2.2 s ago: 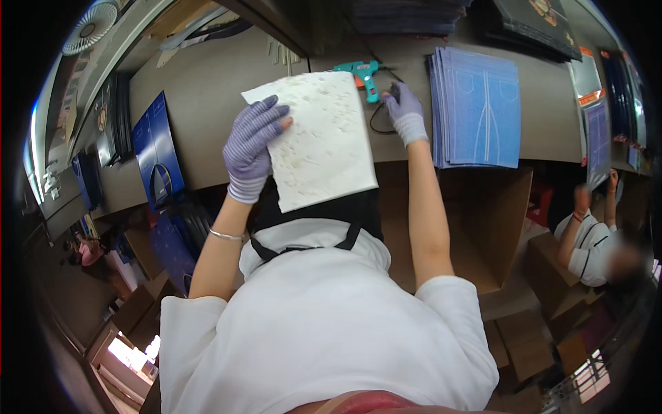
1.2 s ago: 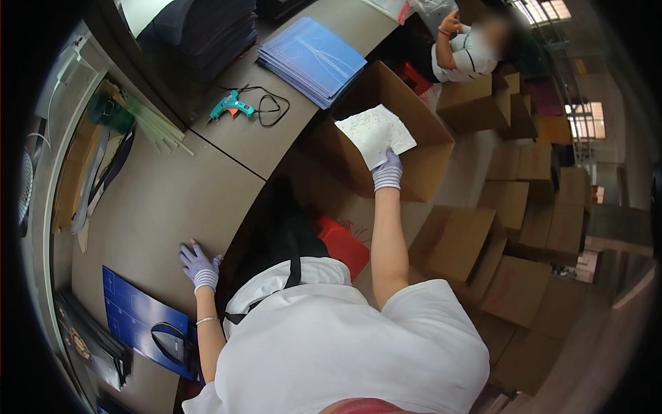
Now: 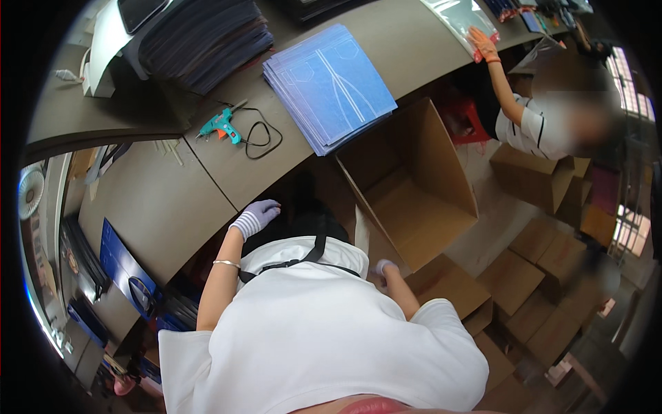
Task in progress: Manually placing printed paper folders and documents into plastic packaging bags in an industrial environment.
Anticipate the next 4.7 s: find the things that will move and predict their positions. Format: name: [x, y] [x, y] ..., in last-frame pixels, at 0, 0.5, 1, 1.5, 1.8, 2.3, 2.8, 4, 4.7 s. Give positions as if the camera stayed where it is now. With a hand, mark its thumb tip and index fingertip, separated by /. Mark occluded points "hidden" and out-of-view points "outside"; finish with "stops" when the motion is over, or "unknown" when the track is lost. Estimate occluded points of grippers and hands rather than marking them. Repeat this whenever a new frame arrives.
teal hot glue gun: [220, 124] [220, 124] [220, 124] [220, 124] [220, 124] [220, 124] [228, 129] [310, 59] [311, 52]
stack of light blue paper jeans: [331, 88] [331, 89] [334, 115] [326, 151] [318, 174] [196, 229] [188, 256] [210, 203] [225, 176]
left hand: [276, 208]/[277, 203] [304, 141]/[302, 147] [315, 150]/[302, 144] [300, 192]/[290, 185] [282, 205]/[288, 192] [190, 273]/[182, 256] [190, 295]/[180, 283] [215, 250]/[198, 237] [221, 227]/[212, 210]
right hand: [373, 264]/[376, 266] [380, 89]/[393, 89] [356, 155]/[361, 150] [355, 166]/[355, 161] [348, 193]/[347, 180] [239, 159]/[249, 145] [243, 129]/[247, 119] [312, 72]/[323, 61] [278, 160]/[278, 154]

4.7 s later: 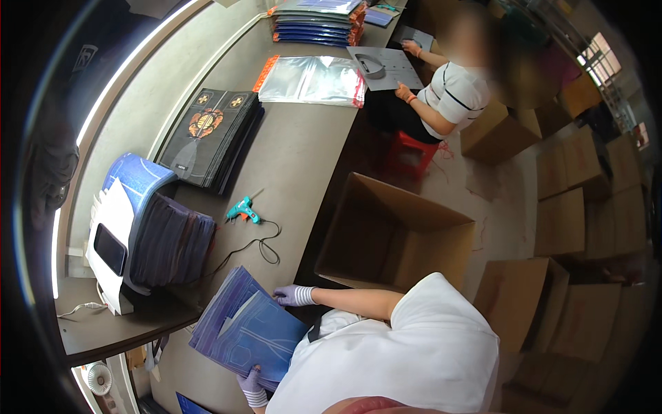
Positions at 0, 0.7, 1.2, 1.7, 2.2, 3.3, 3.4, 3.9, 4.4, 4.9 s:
stack of light blue paper jeans: [246, 329] [247, 332] [250, 331] [252, 332] [253, 332] [255, 337] [262, 333] [268, 325] [242, 322] [243, 317]
left hand: [257, 367]/[246, 357] [260, 371]/[248, 361] [261, 372]/[248, 360] [262, 371]/[251, 359] [265, 372]/[252, 359] [264, 379]/[255, 364] [264, 369]/[257, 354] [270, 346]/[269, 343] [251, 343]/[254, 345] [279, 376]/[278, 373]
right hand: [273, 301]/[273, 296] [270, 299]/[272, 306] [270, 294]/[271, 306] [272, 302]/[267, 309] [277, 322]/[267, 309] [279, 326]/[267, 322] [291, 317]/[281, 312] [290, 298]/[285, 295] [264, 282]/[266, 278] [261, 285]/[264, 274]

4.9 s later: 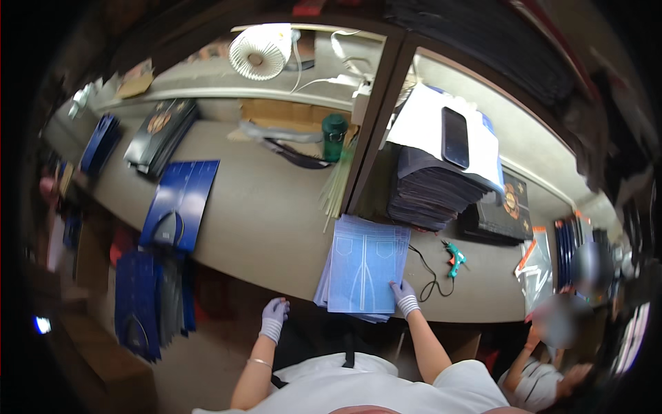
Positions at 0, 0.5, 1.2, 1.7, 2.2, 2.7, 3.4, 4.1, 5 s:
bundle of clear plastic bags with red trim: hidden [546, 22] [519, 28] [496, 34] [473, 121] [357, 275] [248, 265] [244, 267] [238, 267]
left hand: [284, 302]/[286, 300] [250, 278]/[256, 279] [260, 209]/[304, 210] outside [362, 173]/[361, 136] [273, 244]/[300, 237] [232, 258]/[238, 255] [236, 271]/[244, 269] [248, 267]/[252, 265]
right hand: [392, 280]/[397, 279] [502, 181]/[537, 154] [534, 3]/outside [590, 176]/[604, 132] [552, 244]/[549, 209] [380, 279]/[388, 264] [256, 273]/[275, 255] [244, 287]/[260, 263] [249, 277]/[262, 256]

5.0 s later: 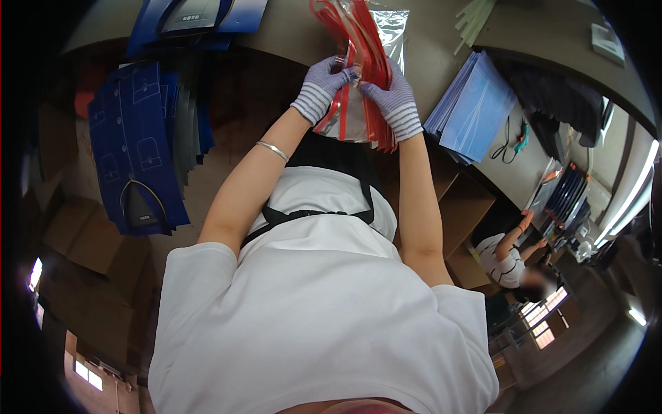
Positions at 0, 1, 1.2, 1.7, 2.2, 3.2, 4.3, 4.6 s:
bundle of clear plastic bags with red trim: [362, 72] [410, 23] outside outside outside stops
dark blue paper shirt: [199, 14] [199, 14] [199, 14] outside outside [444, 98] [430, 127] [383, 187]
left hand: [359, 70]/[355, 67] [325, 88]/[327, 90] [356, 62]/[355, 67] [238, 27]/[243, 32] [123, 64]/[123, 46] outside outside [373, 0]/outside
right hand: [358, 85]/[378, 57] [504, 37]/[505, 19] outside [375, 37]/[371, 15] [349, 67]/[326, 61] [457, 190]/[457, 182] [403, 206]/[416, 204] [418, 253]/[419, 240]

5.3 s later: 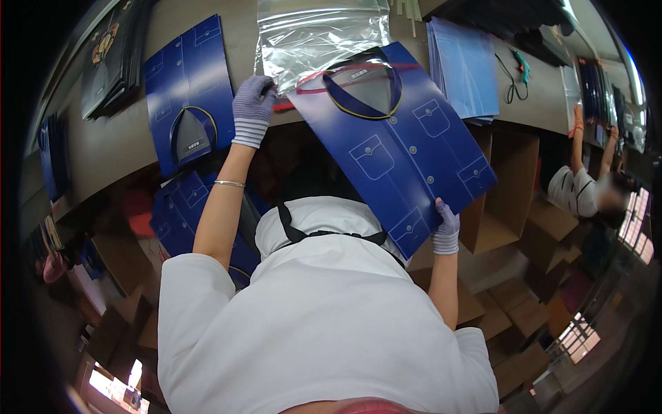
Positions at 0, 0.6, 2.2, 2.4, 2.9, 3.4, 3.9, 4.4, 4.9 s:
dark blue paper shirt: [393, 145] [395, 147] [361, 102] [359, 98] [357, 107] [356, 111] [367, 111] [416, 66] [331, 48]
clear plastic bag with red trim: [323, 41] [323, 42] [332, 32] [331, 31] [327, 43] [346, 65] [367, 106] [416, 66] [332, 48]
single light blue paper jeans: hidden hidden hidden hidden hidden hidden hidden [495, 79] [462, 77]
left hand: [277, 91]/[271, 83] [282, 88]/[278, 86] [303, 66]/[296, 69] [303, 65]/[295, 73] [292, 77]/[288, 79] [299, 101]/[298, 102] [317, 183]/[315, 187] [337, 184]/[340, 182] [355, 105]/[354, 97]
right hand: [438, 201]/[439, 186] [439, 204]/[441, 192] [430, 105]/[429, 105] [411, 42]/[413, 43] [407, 73]/[407, 73] [414, 90]/[416, 88] [407, 187]/[404, 186] [437, 126]/[440, 108] [483, 107]/[497, 107]

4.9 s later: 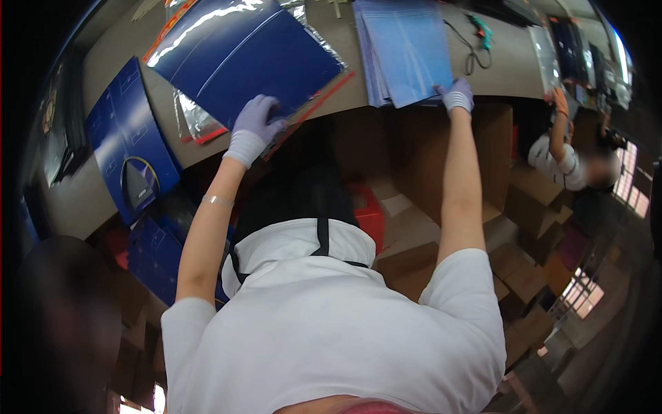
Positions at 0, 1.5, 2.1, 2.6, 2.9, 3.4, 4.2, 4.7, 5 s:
dark blue paper shirt: [246, 62] [236, 75] [231, 89] [239, 103] [245, 101] [228, 102] [210, 79] [500, 79] [478, 53]
clear plastic bag with red trim: [246, 62] [236, 75] [231, 89] [239, 103] [245, 101] [228, 102] [210, 79] [500, 73] [477, 51]
single light blue paper jeans: [410, 54] [275, 115] [227, 90] [236, 103] [245, 102] [223, 101] [208, 83] [485, 85] hidden
thin red adhesive liner strip: hidden hidden hidden [294, 133] [300, 127] [406, 98] hidden hidden hidden
left hand: [278, 120]/[276, 112] [257, 114]/[256, 108] [247, 135]/[248, 128] [240, 175]/[252, 178] [253, 173]/[267, 173] [217, 172]/[226, 173] [189, 154]/[195, 142] [531, 304]/[542, 287] [482, 165]/[482, 162]
right hand: [437, 84]/[455, 81] [323, 139]/[315, 141] [283, 93]/[285, 76] [296, 161]/[292, 155] [272, 176]/[266, 170] [436, 103]/[440, 106] [241, 59]/[258, 49] [528, 114]/[533, 105] [474, 83]/[478, 70]

